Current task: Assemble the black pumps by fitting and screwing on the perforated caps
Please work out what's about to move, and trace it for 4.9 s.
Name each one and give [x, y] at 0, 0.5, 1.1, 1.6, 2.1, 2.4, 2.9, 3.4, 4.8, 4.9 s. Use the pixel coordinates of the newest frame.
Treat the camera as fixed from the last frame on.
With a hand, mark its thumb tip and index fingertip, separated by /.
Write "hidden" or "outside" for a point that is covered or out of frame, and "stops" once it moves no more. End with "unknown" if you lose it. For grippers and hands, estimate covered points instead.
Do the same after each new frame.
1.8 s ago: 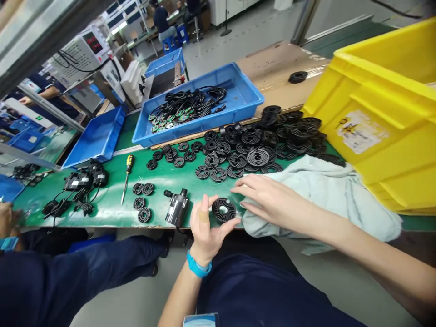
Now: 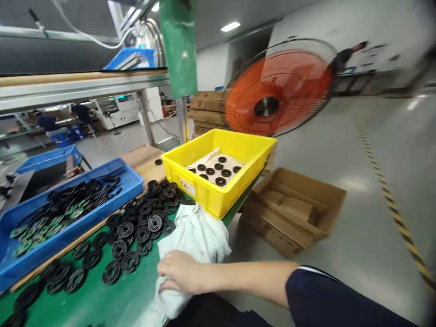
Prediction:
black perforated round cap: hidden hidden hidden hidden [102, 300] [115, 274] [121, 274] [138, 279] [138, 272] [135, 271]
black pump with power cord: outside outside outside outside outside [139, 309] [146, 277] [154, 274] stops
pale green cloth: [193, 247] [192, 250] [187, 265] stops
right hand: [153, 292]/[159, 282] [143, 287]/[134, 290] outside outside outside [161, 319]/[109, 296] [157, 260]/[153, 262] [168, 263]/[164, 270] [161, 253]/[172, 259] [164, 251]/[172, 260]

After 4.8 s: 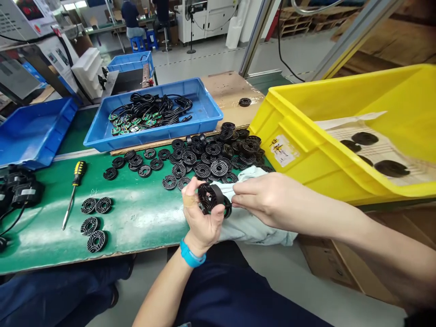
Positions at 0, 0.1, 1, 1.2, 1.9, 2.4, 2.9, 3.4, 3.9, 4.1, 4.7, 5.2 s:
black perforated round cap: [209, 197] [208, 195] [203, 200] [207, 201] [214, 203] [213, 202] [215, 202] [212, 203] stops
black pump with power cord: [222, 207] [220, 206] [217, 207] [217, 207] [206, 212] stops
left hand: [222, 210]/[191, 178] [218, 206]/[189, 177] [212, 209]/[193, 175] [215, 212]/[200, 172] [222, 216]/[210, 172] [222, 218]/[211, 176] [224, 212]/[212, 182] [226, 215]/[209, 188] [222, 215]/[210, 189] [222, 219]/[209, 189] [214, 217]/[217, 194] [226, 217]/[214, 187]
right hand: [238, 197]/[244, 208] [241, 196]/[244, 208] [231, 193]/[236, 205] [232, 194]/[235, 204] [236, 193]/[234, 201] [235, 191]/[233, 200] [238, 186]/[233, 197] [225, 192]/[227, 201] [228, 188]/[230, 199] [231, 191]/[225, 200] [228, 192]/[229, 199] [236, 190]/[232, 199]

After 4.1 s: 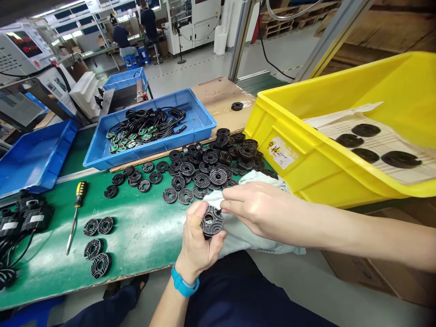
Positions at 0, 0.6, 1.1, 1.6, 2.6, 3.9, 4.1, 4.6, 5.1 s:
black perforated round cap: [212, 221] [209, 222] [213, 222] [213, 221] [218, 221] [197, 231] stops
left hand: [224, 236]/[206, 205] [215, 235]/[215, 210] [227, 233]/[212, 201] [226, 232]/[210, 200] [239, 237]/[217, 200] [218, 253]/[192, 214] stops
right hand: [230, 205]/[226, 213] [227, 205]/[230, 212] [234, 203]/[232, 212] [235, 207]/[232, 214] [230, 212]/[237, 216] [228, 210]/[231, 222] [227, 210]/[234, 223] [221, 208]/[231, 219] [219, 207]/[230, 216]

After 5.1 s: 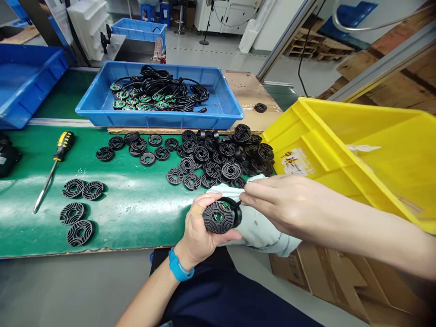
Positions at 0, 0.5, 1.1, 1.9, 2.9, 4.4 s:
black perforated round cap: [219, 217] [228, 219] [227, 217] [230, 215] [234, 212] [234, 211]
black pump with power cord: [234, 213] [229, 208] [219, 225] [226, 226] [231, 222] [232, 224]
left hand: [243, 243]/[217, 198] [253, 246]/[225, 197] [248, 243]/[231, 197] [241, 227]/[237, 196] [239, 217]/[241, 189] [223, 207]/[226, 185]
right hand: [251, 199]/[254, 210] [248, 206]/[252, 215] [247, 205]/[254, 215] [250, 205]/[257, 218] [257, 197]/[244, 204] [241, 210]/[239, 198]

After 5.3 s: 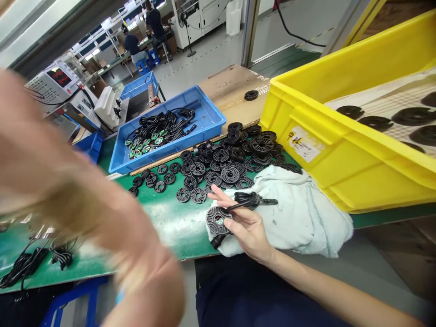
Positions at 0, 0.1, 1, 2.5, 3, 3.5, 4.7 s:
black pump with power cord: [219, 234] [222, 236] [226, 235] [221, 239] [221, 237] [222, 239] [207, 237]
right hand: [224, 218]/[217, 207] [224, 216]/[218, 204] [225, 215]/[214, 206] [219, 215]/[208, 210] [219, 211]/[209, 209] [216, 212]/[205, 210] unknown

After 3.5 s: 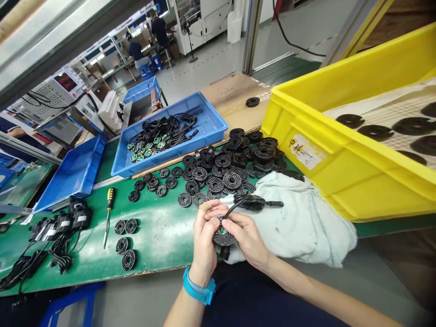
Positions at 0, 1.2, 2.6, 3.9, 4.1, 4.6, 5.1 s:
black pump with power cord: [224, 246] [209, 244] [121, 198] stops
black pump with power cord: [80, 216] [80, 216] [78, 216] [220, 275] [260, 293] [240, 245] [245, 245]
left hand: [217, 218]/[217, 202] [233, 249]/[209, 213] [88, 218]/[76, 219] [166, 286]/[174, 237] outside/[239, 232] [260, 256]/[229, 226] [264, 257]/[235, 226]

